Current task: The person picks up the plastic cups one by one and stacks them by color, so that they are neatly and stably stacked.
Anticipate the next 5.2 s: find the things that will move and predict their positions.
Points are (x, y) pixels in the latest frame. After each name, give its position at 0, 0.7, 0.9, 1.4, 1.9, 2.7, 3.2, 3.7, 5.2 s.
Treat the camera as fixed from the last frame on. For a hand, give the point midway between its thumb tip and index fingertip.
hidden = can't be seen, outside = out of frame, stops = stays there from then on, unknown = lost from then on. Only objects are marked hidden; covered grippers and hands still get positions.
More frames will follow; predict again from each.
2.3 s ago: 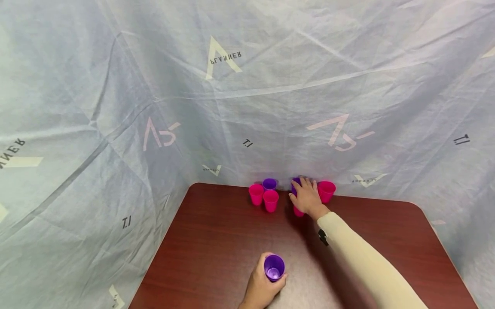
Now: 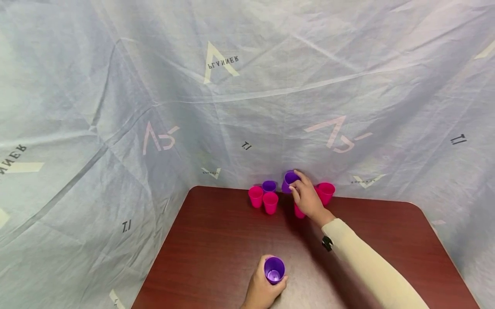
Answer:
purple plastic cup: (290, 182) (292, 195) (290, 200) (286, 208) (283, 220) (277, 254) (276, 260) (274, 263) (273, 266)
right hand: (291, 188) (293, 204) (292, 207) (285, 210) (284, 221) (278, 248) (275, 256) (270, 262) (272, 230)

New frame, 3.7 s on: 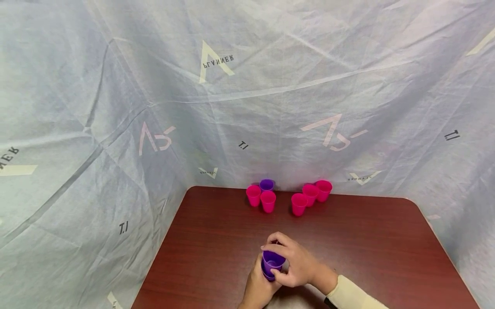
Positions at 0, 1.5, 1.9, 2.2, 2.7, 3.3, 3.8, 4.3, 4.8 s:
right hand: (268, 261) (270, 229) (271, 218) (269, 211) (265, 196) (264, 185) (263, 184) (264, 180) (270, 177)

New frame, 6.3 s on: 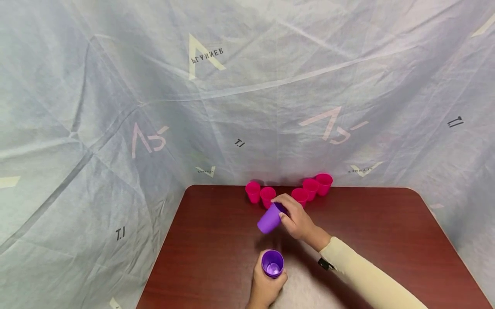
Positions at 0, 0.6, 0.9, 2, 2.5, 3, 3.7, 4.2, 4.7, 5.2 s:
stack of purple plastic cups: (272, 272) (273, 273) (274, 275) (273, 274) (260, 272) (243, 263) stops
purple plastic cup: (271, 219) (278, 242) (277, 253) (273, 262) (259, 261) (240, 251) stops
pink plastic cup: (299, 197) (299, 197) (299, 197) (299, 197) (299, 197) (302, 205) (307, 229) (307, 254) (307, 266) (308, 273)
left hand: (282, 263) (282, 263) (282, 263) (282, 264) (267, 262) (250, 253) (248, 279) (274, 287) (291, 272) (299, 266)
right hand: (276, 208) (279, 228) (274, 244) (283, 229) (295, 203) (296, 207) (300, 228) (300, 244) (296, 255) (291, 264)

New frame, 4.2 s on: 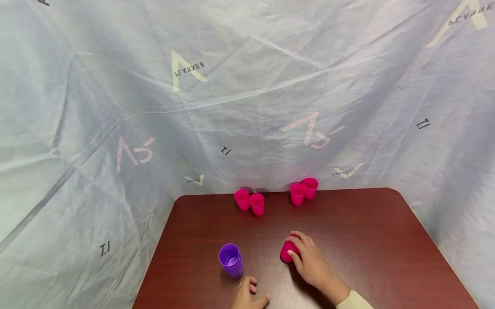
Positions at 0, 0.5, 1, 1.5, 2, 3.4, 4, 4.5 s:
pink plastic cup: (288, 251) (287, 262) (288, 268) stops
left hand: (263, 291) (280, 275) (287, 268) (286, 267) (289, 267) stops
right hand: (288, 246) (284, 257) (279, 266) (279, 271) (282, 266) (291, 225) (291, 215) (292, 207)

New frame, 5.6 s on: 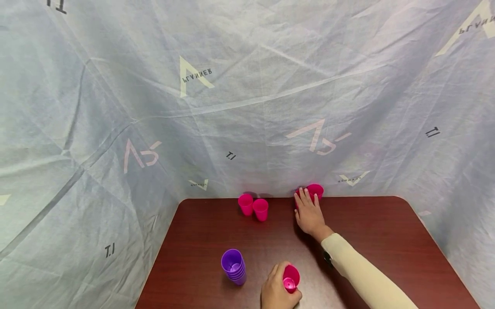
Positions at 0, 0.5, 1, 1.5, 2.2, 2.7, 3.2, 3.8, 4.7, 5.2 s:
pink plastic cup: (290, 278) (290, 278) (290, 278) (291, 279) (290, 278) (290, 278) (290, 278) (290, 283) (288, 289) (288, 289)
pink plastic cup: (300, 198) (298, 200) (298, 202) (299, 207) (295, 216) (297, 228) (297, 246) (293, 260) (290, 275) (288, 276)
right hand: (297, 203) (296, 204) (298, 206) (298, 207) (297, 216) (297, 225) (297, 236) (292, 251) (283, 276) (281, 278)

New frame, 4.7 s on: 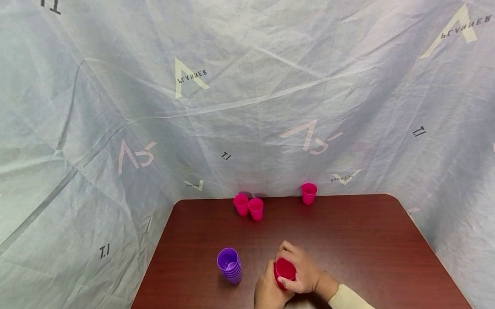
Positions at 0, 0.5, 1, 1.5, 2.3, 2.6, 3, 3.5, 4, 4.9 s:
right hand: (278, 273) (276, 275) (275, 277) (276, 270) (275, 246) (272, 236) (265, 228) (258, 222) (254, 216) (254, 218)

